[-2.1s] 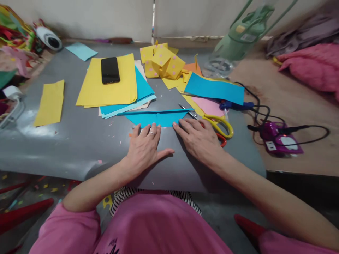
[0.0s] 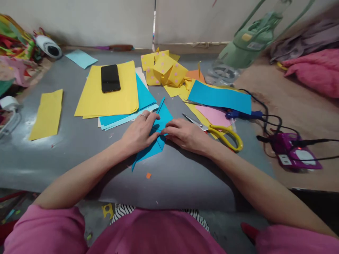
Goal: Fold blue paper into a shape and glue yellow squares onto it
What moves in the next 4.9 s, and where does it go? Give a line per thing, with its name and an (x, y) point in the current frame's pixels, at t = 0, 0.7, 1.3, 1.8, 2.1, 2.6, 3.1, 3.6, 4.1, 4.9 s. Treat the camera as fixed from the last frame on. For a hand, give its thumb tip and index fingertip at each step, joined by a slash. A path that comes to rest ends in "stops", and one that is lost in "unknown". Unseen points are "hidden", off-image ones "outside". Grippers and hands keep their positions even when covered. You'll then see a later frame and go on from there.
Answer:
right hand: (165, 134)/(160, 134) (167, 131)/(164, 128) (165, 130)/(167, 128) (167, 127)/(167, 129) (167, 129)/(166, 131) (168, 126)/(169, 129) (168, 124)/(168, 127) (168, 124)/(168, 127) (168, 123)/(167, 126) (166, 124)/(169, 128)

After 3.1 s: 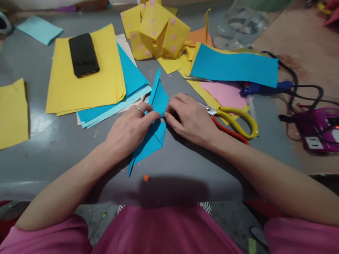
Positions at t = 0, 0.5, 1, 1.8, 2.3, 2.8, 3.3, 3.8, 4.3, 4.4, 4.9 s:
folded blue paper shape: (157, 121) (156, 119) (156, 119) (156, 119) (157, 118) (159, 115) (158, 117) (158, 116) (158, 119) (159, 120) (149, 149)
left hand: (149, 118)/(157, 116) (149, 119)/(151, 115) (151, 114)/(149, 115) (151, 113)/(149, 115) (151, 112)/(148, 114) (153, 127)/(158, 117) (149, 127)/(154, 113) (149, 125)/(153, 114) (153, 121)/(153, 117) (165, 140)/(155, 127) (123, 152)/(134, 146)
right hand: (165, 111)/(166, 114) (166, 111)/(166, 115) (166, 110)/(165, 114) (163, 112)/(168, 117) (165, 112)/(166, 114) (164, 112)/(165, 115) (164, 112)/(165, 115) (171, 111)/(165, 112) (170, 122)/(163, 120) (169, 126)/(164, 127) (160, 142)/(150, 130)

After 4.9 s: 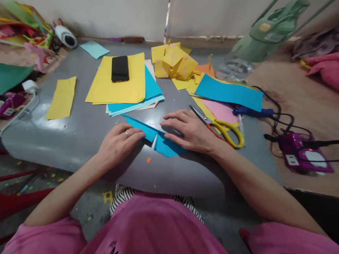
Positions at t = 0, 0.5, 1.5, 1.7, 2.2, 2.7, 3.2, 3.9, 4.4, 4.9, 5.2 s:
left hand: (137, 136)/(145, 135) (153, 138)/(153, 139) (153, 136)/(149, 140) (155, 138)/(150, 138) (155, 142)/(152, 140) (153, 136)/(151, 139) (151, 135)/(149, 136) (149, 134)/(148, 137) (149, 134)/(149, 136) (146, 135)/(153, 133) (151, 133)/(148, 137)
right hand: (165, 135)/(159, 125) (160, 139)/(159, 137) (157, 140)/(157, 135) (158, 136)/(159, 135) (160, 136)/(162, 138) (159, 136)/(161, 139) (166, 131)/(161, 131) (169, 133)/(161, 140) stops

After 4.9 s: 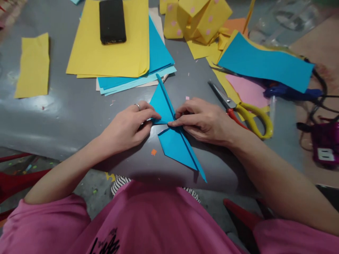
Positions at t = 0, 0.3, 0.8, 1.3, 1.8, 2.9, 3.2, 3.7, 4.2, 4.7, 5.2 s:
folded blue paper shape: (169, 126) (169, 125) (169, 126) (168, 126) (169, 121) (179, 136) (167, 63) (179, 84) (182, 90) (184, 85) (184, 85)
left hand: (151, 121)/(160, 119) (157, 118)/(152, 124) (151, 120)/(153, 120) (144, 130)/(158, 121) (148, 127)/(155, 117) (165, 147)/(189, 150) (161, 60)/(161, 51) (160, 89)/(156, 91) (139, 77)/(139, 87) (133, 63)/(136, 84) (149, 80)/(139, 90)
right hand: (179, 121)/(168, 126) (180, 121)/(167, 127) (176, 122)/(166, 125) (176, 121)/(167, 125) (184, 111)/(172, 106) (189, 128)/(178, 125) (199, 99)/(186, 82) (192, 73)/(190, 85) (195, 82)/(194, 91) (195, 74)/(199, 86) (189, 73)/(195, 82)

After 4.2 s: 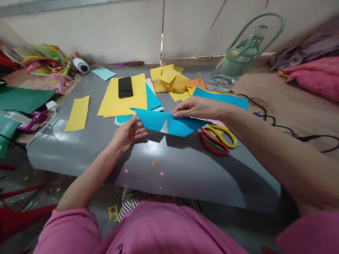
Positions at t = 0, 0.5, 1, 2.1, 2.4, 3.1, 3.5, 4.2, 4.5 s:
folded blue paper shape: (166, 121) (166, 118) (166, 118) (169, 136) stops
left hand: (141, 116)/(141, 120) (138, 110)/(140, 119) (147, 117)/(142, 122) (163, 153)/(164, 154) (166, 153)/(163, 154) (167, 152)/(167, 151) (168, 156)/(173, 150) (172, 166)/(174, 156) (174, 169)/(173, 153)
right hand: (171, 116)/(173, 121) (169, 114)/(175, 118) (166, 113)/(172, 116) (180, 155)/(176, 154) (179, 150)/(181, 155) (177, 149)/(177, 147) stops

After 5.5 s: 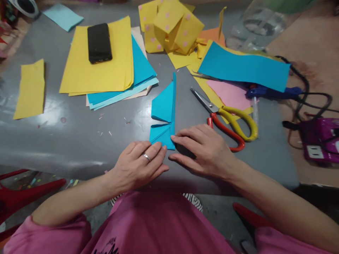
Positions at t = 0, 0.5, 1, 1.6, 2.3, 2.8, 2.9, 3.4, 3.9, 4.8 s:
folded blue paper shape: (164, 122) (163, 127) (155, 117) (160, 107) (162, 108) (165, 116) (166, 117) (162, 108) (161, 111) (164, 112)
left hand: (169, 165)/(166, 148) (166, 154)/(156, 150) (148, 121)/(149, 118) (137, 100)/(142, 103) (144, 114)/(145, 108) (146, 121)/(143, 117) (147, 122)/(144, 119) (140, 107)/(142, 105) (142, 109)/(143, 106) (145, 118)/(144, 110)
right hand: (170, 154)/(171, 140) (167, 152)/(167, 148) (152, 118)/(152, 117) (129, 86)/(140, 95) (133, 95)/(139, 99) (135, 101)/(142, 106) (135, 102)/(143, 107) (139, 91)/(139, 94) (139, 100)/(137, 101) (139, 101)/(141, 102)

